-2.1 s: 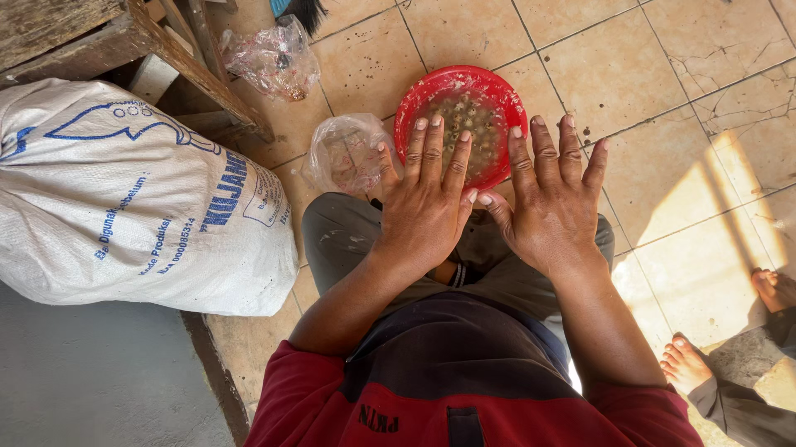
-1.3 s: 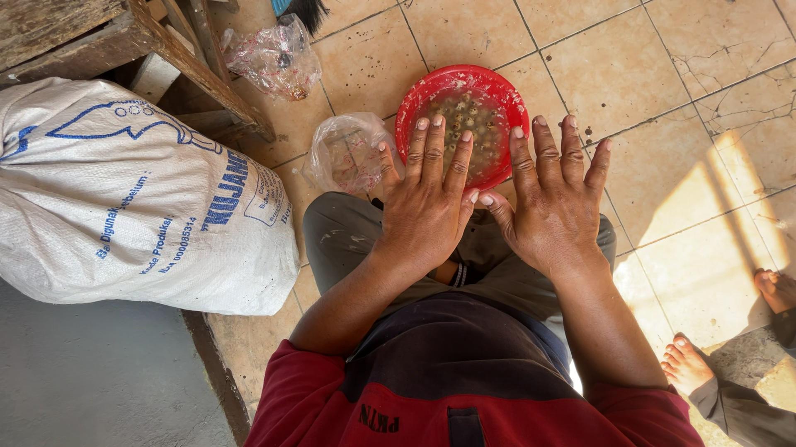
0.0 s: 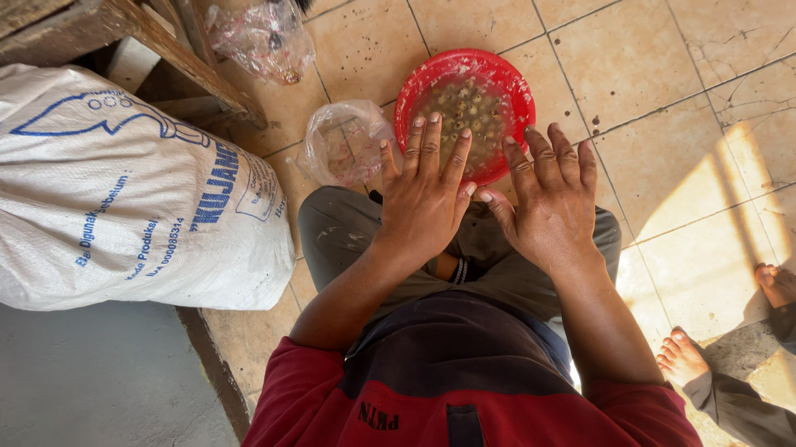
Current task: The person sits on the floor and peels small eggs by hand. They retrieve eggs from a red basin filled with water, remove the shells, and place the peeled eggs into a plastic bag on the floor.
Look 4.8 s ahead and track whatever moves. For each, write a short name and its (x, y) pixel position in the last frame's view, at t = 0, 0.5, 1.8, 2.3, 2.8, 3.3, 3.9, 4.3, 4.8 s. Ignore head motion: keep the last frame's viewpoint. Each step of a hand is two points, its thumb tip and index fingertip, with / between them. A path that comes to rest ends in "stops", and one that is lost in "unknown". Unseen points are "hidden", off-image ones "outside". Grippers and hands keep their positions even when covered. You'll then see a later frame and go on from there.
red plastic basin: (465, 117) (465, 121) (470, 136) (470, 136) (470, 136) (470, 136) (470, 136) (470, 136) (475, 142)
open translucent plastic bag: (347, 143) (347, 143) (344, 124) (365, 134) (365, 123) stops
left hand: (472, 186)/(464, 132) (430, 212)/(427, 182) (392, 140)/(391, 119) (349, 98)/(342, 83) (438, 171)/(444, 153) (439, 164)/(450, 149) (434, 160)/(435, 149) (413, 153)/(405, 137) (400, 150)/(401, 144)
right hand: (479, 192)/(511, 140) (463, 208)/(463, 188) (470, 162)/(459, 148) (463, 158)/(469, 152) (486, 160)/(486, 150) (466, 175)/(464, 161) (430, 189)/(430, 186) (433, 178)/(430, 165) (422, 176)/(418, 166)

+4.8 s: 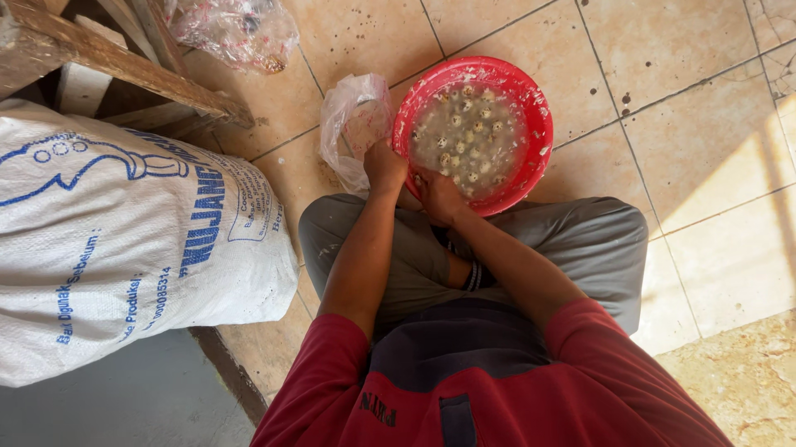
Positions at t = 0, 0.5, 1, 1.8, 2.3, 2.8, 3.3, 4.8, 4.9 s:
small quail egg: (418, 179) (418, 172) (415, 177) (416, 180) (458, 148) (464, 151) (465, 149) (458, 146) (462, 143)
left hand: (395, 149)/(395, 142) (394, 149)/(392, 143) (391, 148)/(387, 140) (392, 151)/(390, 142) (453, 156)/(453, 137) (462, 161)/(462, 144) (457, 156)/(465, 140) stops
right hand: (420, 177)/(415, 166) (416, 177)/(413, 163) (415, 172)/(414, 160) (417, 176)/(416, 165) (466, 148)/(462, 146) (473, 153)/(475, 142) (475, 155)/(476, 147) (483, 146)/(480, 139) (470, 153)/(471, 146)

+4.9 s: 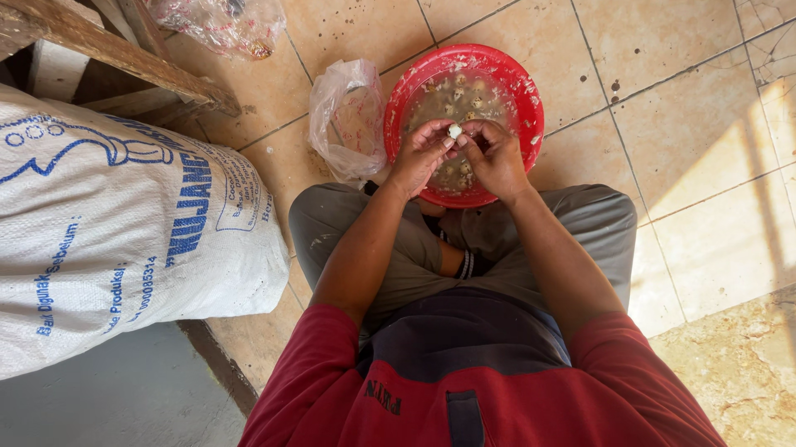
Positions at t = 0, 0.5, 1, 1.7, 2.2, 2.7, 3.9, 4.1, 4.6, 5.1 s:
small quail egg: (455, 130) (461, 136) (463, 141) (449, 148) (454, 163) (461, 159) (453, 158) (454, 158) (457, 160) (451, 165)
left hand: (449, 139)/(454, 124) (460, 148)/(460, 127) (458, 150)/(462, 132) (444, 156)/(451, 140) (455, 165)/(458, 154) (455, 170)/(458, 149) (447, 155)/(452, 149) (446, 156)/(452, 151) (448, 157)/(454, 149) (454, 173)/(449, 143)
right hand: (464, 140)/(465, 133) (471, 136)/(467, 132) (471, 140)/(469, 134) (462, 152)/(457, 143) (464, 157)/(460, 151) (472, 150)/(468, 144) (464, 151)/(462, 150) (465, 151)/(463, 151) (470, 152)/(467, 148) (460, 163)/(454, 157)

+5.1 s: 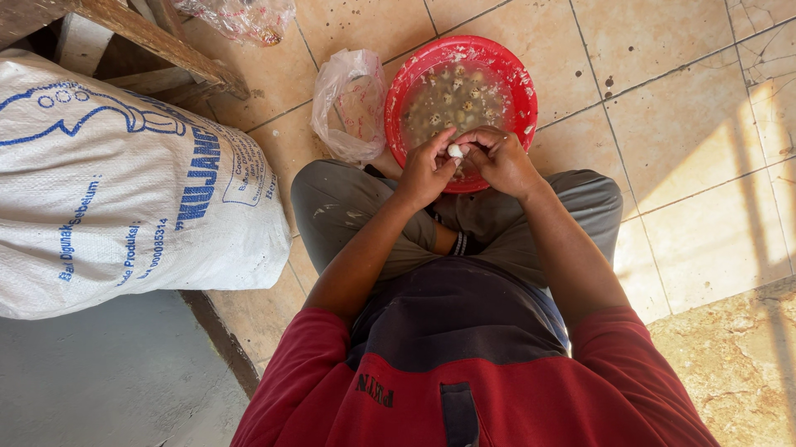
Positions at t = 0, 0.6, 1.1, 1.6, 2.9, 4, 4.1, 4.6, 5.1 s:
small quail egg: (455, 150) (459, 144) (463, 144) (456, 137) (452, 142) hidden hidden hidden (356, 126)
left hand: (458, 159)/(455, 128) (462, 153)/(462, 128) (464, 153)/(466, 129) (460, 139)/(459, 126) (448, 140)/(456, 135) (355, 92)/(355, 91) (357, 89)/(355, 88) (392, 96)/(375, 83) (412, 140)/(414, 135)
right hand: (465, 149)/(459, 142) (469, 139)/(466, 132) (474, 138)/(473, 130) (469, 138)/(474, 135) (462, 155)/(462, 145) (473, 157)/(473, 148) (472, 137)/(470, 127) (466, 137)/(460, 129) (433, 182)/(426, 167)

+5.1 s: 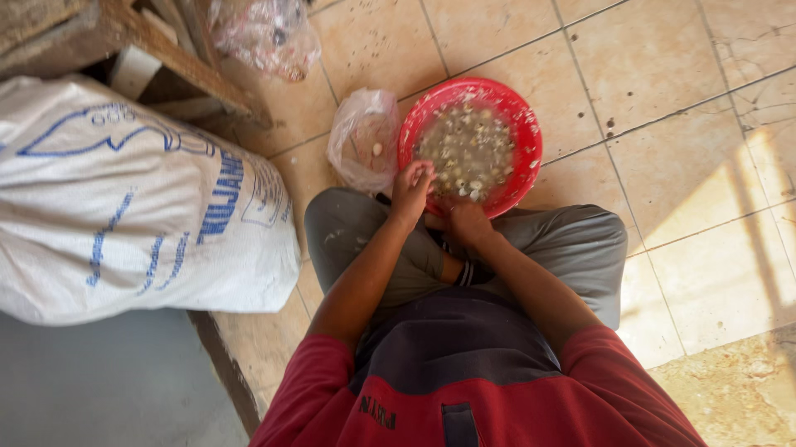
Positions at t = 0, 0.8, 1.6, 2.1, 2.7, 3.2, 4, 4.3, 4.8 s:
small quail egg: hidden hidden (451, 190) (461, 188) (476, 184) (481, 186) (476, 187) (479, 192) (481, 191)
left hand: (428, 170)/(431, 165) (398, 150)/(422, 142) (378, 155)/(399, 149) (403, 167)/(411, 166) (477, 186)/(479, 169) (482, 190)/(481, 176) (471, 194)/(478, 182) (477, 199)/(477, 186) (478, 202)/(484, 180)
right hand: (446, 211)/(440, 196) (438, 210)/(430, 197) (445, 198)/(448, 187) (435, 214)/(436, 199) (486, 182)/(483, 177) (488, 187)/(499, 178) (490, 194)/(485, 182) (489, 194)/(483, 186) (507, 179)/(500, 174)

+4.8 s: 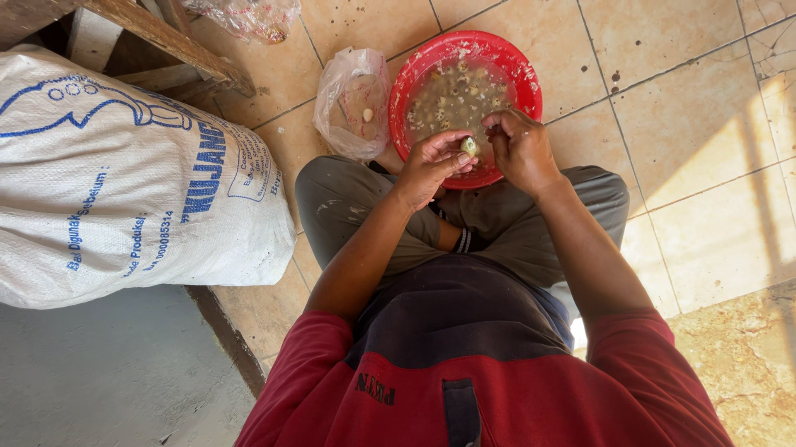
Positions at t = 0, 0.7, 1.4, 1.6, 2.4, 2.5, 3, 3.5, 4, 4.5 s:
left hand: (466, 157)/(471, 134) (468, 157)/(472, 133) (462, 150)/(461, 127) (460, 154)/(461, 128) (461, 146)/(460, 120) (461, 148)/(459, 120) (458, 152)/(453, 126) (460, 153)/(457, 131) (466, 153)/(465, 129) (462, 151)/(463, 125)
right hand: (494, 128)/(486, 123) (481, 138)/(482, 131) (475, 142)/(467, 136) (465, 146)/(462, 136) (472, 138)/(468, 130) (475, 132)/(469, 127) (463, 147)/(462, 139) (472, 139)/(466, 135) (479, 136)/(473, 133) (481, 135)/(470, 133)

